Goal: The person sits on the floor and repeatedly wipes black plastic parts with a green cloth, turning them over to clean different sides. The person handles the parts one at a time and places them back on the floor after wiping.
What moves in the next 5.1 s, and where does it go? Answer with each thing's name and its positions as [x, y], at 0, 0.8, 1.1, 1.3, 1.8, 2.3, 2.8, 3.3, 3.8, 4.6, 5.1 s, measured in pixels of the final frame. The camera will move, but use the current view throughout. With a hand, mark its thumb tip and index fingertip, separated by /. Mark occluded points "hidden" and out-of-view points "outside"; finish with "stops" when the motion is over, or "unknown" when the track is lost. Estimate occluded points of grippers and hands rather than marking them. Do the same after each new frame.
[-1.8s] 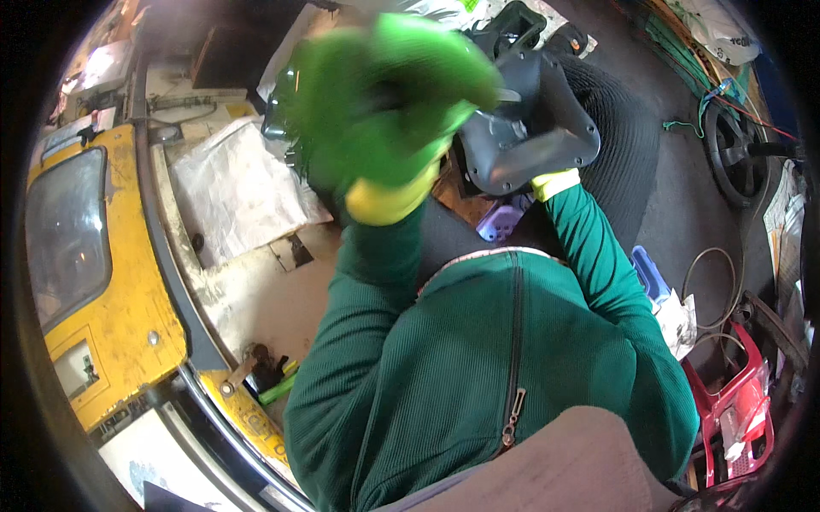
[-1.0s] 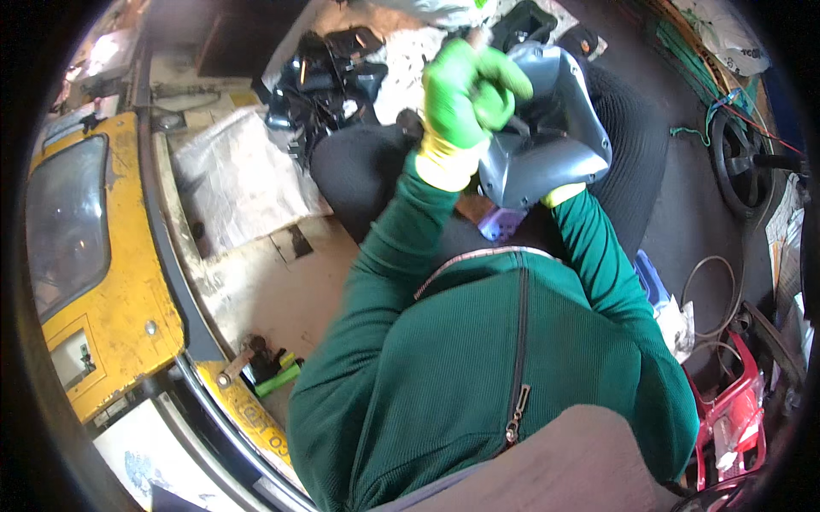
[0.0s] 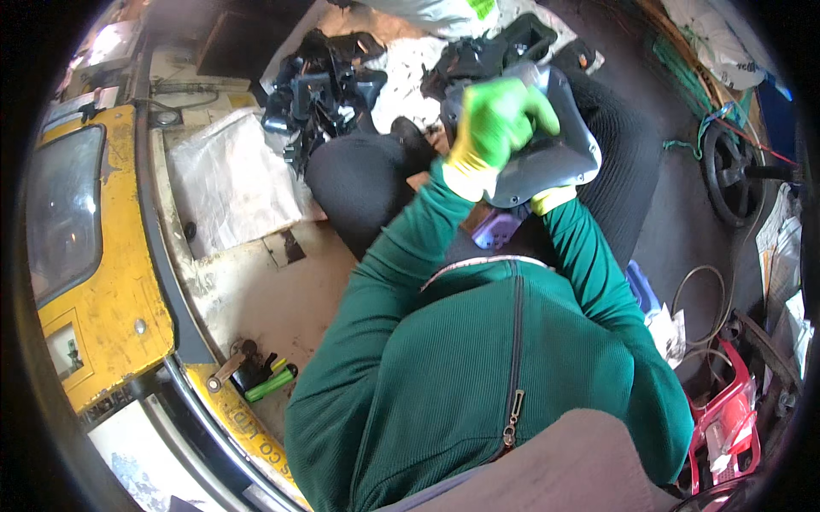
L-shaped metal tool: [499, 60] [501, 79] [501, 72] [501, 68] [498, 72] [494, 77] [493, 85] [357, 75] [363, 94] [336, 93] [265, 93]
black plastic horn-shaped part: [543, 141] [536, 141] [539, 137] [548, 140] [535, 141] [538, 143] [517, 160] [471, 60] stops
black plastic horn-shaped part: hidden hidden hidden hidden hidden hidden hidden hidden hidden [321, 90] [292, 59]
left hand: [522, 86]/[545, 124] [480, 60]/[518, 110] [511, 90]/[536, 132] [508, 91]/[538, 128] [521, 94]/[541, 130] [486, 95]/[515, 126] [469, 137]/[456, 120] [414, 58]/[405, 60] [378, 93]/[372, 90] [345, 90]/[346, 94] [282, 84]/[282, 95]
right hand: [536, 134]/[529, 111] [525, 143]/[528, 117] [521, 140]/[526, 113] [519, 139]/[526, 111] [522, 141]/[523, 118] [523, 141]/[524, 119] [520, 141]/[513, 127] [560, 40]/[558, 35] [550, 10]/[546, 4] [512, 55]/[510, 50] [480, 151]/[467, 127]

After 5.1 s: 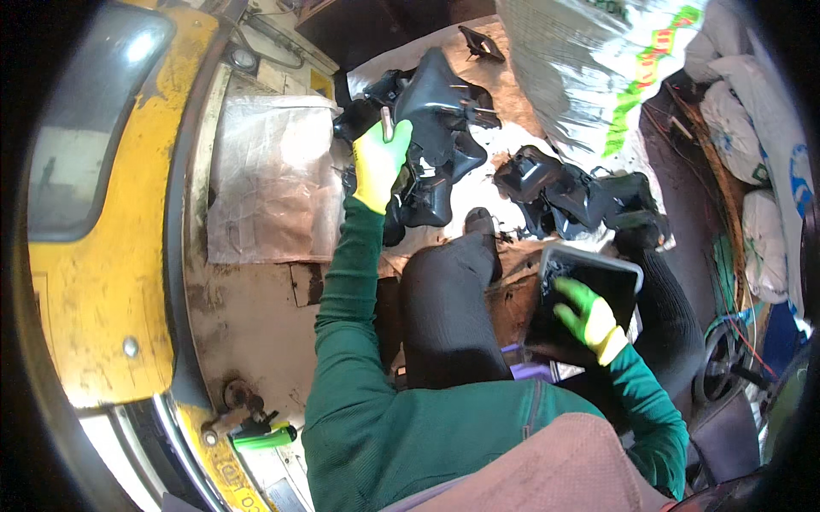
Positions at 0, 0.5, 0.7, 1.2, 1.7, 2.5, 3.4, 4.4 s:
L-shaped metal tool: [387, 124] [610, 351] [512, 414] [570, 357] [614, 339] [666, 373] hidden [627, 405]
black plastic horn-shaped part: [433, 102] [620, 286] [612, 323] [606, 313] [609, 315] [599, 322] [608, 336] [601, 323]
left hand: [413, 128]/[404, 139] [610, 375]/[616, 357] [549, 358]/[555, 368] [552, 382]/[563, 352] [574, 363]/[594, 337] [653, 388]/[677, 359] [672, 360]/[671, 361] [687, 350]/[695, 351]
right hand: [563, 313]/[563, 285] [623, 309]/[631, 282] [625, 331]/[633, 308] [627, 320]/[630, 298] [624, 319]/[624, 298] [621, 327]/[622, 306] [617, 321]/[616, 300] [616, 322]/[613, 301]

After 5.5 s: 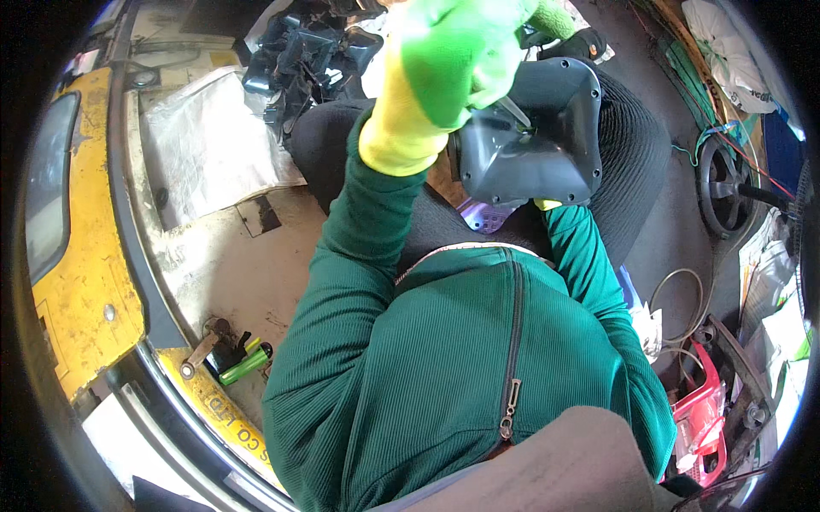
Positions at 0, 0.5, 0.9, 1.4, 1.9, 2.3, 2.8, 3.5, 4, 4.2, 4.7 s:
L-shaped metal tool: [510, 108] [352, 113] [313, 121] [289, 127] [332, 138] [304, 80] [290, 49] [453, 158] [515, 134] [514, 126] [446, 52]
black plastic horn-shaped part: [529, 133] [521, 120] [532, 117] [514, 21] [506, 25] [480, 17] stops
black plastic horn-shaped part: hidden hidden hidden [336, 91] [336, 91] [342, 72] outside [549, 98] [534, 112] [536, 109] [521, 117]
left hand: [525, 25]/[553, 56] [562, 97]/[573, 105] [440, 58]/[449, 48] [306, 122]/[304, 126] [329, 98]/[332, 103] [318, 84]/[324, 88] [274, 91]/[294, 73] [440, 210]/[442, 184] [490, 162]/[495, 127] [489, 153]/[492, 120] [467, 99]/[458, 96]
right hand: [558, 120]/[546, 102] [541, 113]/[530, 97] [536, 119]/[528, 106] [544, 35]/[559, 21] [532, 18]/[533, 17] [448, 43]/[442, 50] outside [562, 138]/[568, 114] [554, 111]/[555, 95] [551, 116]/[554, 95] [537, 150]/[544, 128]

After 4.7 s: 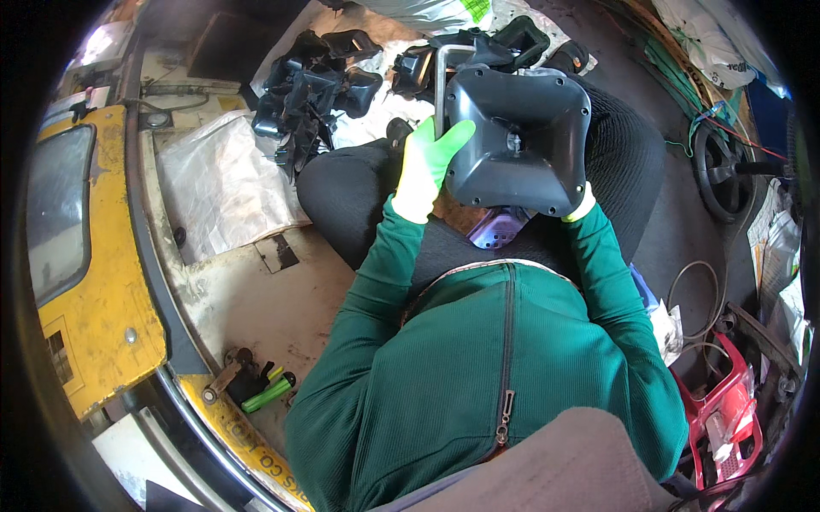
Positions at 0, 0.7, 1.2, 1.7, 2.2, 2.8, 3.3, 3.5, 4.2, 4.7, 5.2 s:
L-shaped metal tool: [441, 87] [417, 69] [510, 65] [523, 117] hidden hidden [504, 112] [409, 112] [261, 139] hidden hidden
black plastic horn-shaped part: [516, 141] [529, 134] [533, 145] [529, 141] [531, 144] [540, 143] [528, 146] [529, 156] [513, 98] [479, 39] [468, 38]
left hand: [464, 129]/[456, 127] [398, 76]/[440, 51] [464, 57]/[523, 89] [500, 61]/[531, 40] [519, 89]/[542, 85] [543, 79]/[568, 76] [473, 34]/[514, 25] [528, 70]/[556, 73] [225, 136]/[223, 121] [327, 176]/[319, 186] [317, 183]/[320, 183]
right hand: [536, 171]/[541, 149] [523, 163]/[522, 146] [521, 166]/[520, 150] [521, 162]/[521, 144] [521, 156]/[521, 139] [521, 154]/[519, 136] [522, 158]/[520, 140] [522, 158]/[520, 140] [517, 91]/[518, 69] [495, 30]/[498, 20] [513, 107]/[500, 87]

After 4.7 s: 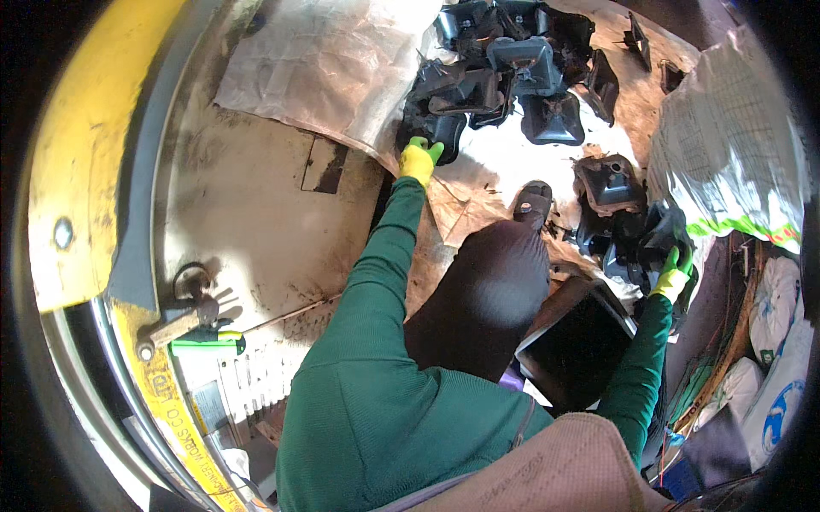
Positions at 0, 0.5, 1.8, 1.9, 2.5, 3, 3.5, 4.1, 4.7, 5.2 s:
L-shaped metal tool: hidden hidden [576, 446] [564, 442] [586, 420] [550, 379] [593, 414] [619, 406] [627, 364] [619, 322]
black plastic horn-shaped part: [420, 122] [416, 114] [639, 441] [631, 459] [667, 446] [615, 368] [607, 402] [611, 397] [603, 419] [591, 383]
left hand: [444, 144]/[426, 138] [426, 128]/[427, 130] [577, 448]/[586, 454] [572, 451]/[581, 453] [589, 435]/[602, 427] [507, 402]/[522, 392] [565, 414]/[594, 404] [575, 405]/[608, 398] [604, 393]/[605, 371] [608, 349]/[600, 334]
right hand: [677, 252]/[687, 248] [619, 337]/[632, 314] [631, 442]/[610, 390] [620, 460]/[618, 400] [652, 424]/[646, 383] [589, 372]/[614, 374] [586, 397]/[603, 396] [588, 390]/[613, 385] [584, 401]/[602, 386] [574, 377]/[585, 366]

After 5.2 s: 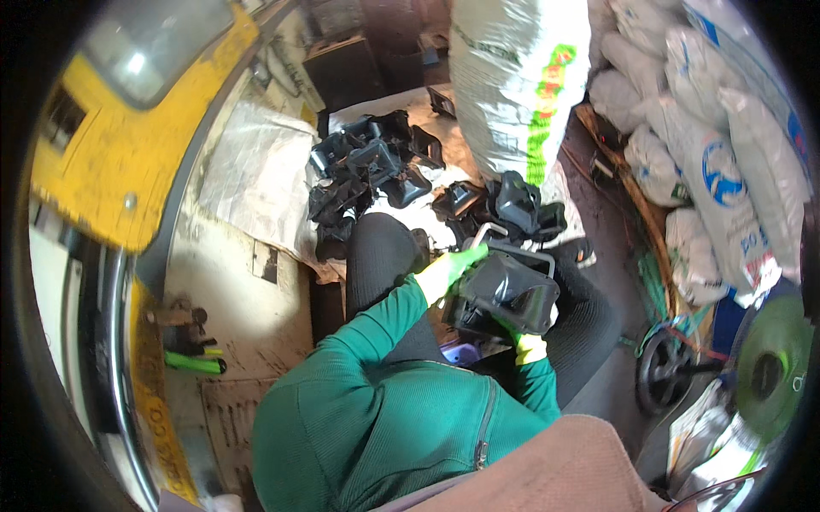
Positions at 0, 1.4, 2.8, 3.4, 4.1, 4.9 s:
black plastic horn-shaped part: [507, 292] [526, 307] [538, 305] [528, 307] [516, 309] [523, 309]
left hand: [484, 250]/[487, 261] [554, 271]/[570, 267] [570, 268]/[576, 275] [569, 294]/[581, 293] [562, 252]/[569, 257] [560, 256]/[566, 264]
right hand: [505, 313]/[510, 305] [508, 305]/[515, 293] [512, 292]/[518, 283] [517, 301]/[520, 292] [511, 302]/[514, 294] [508, 297]/[508, 292]

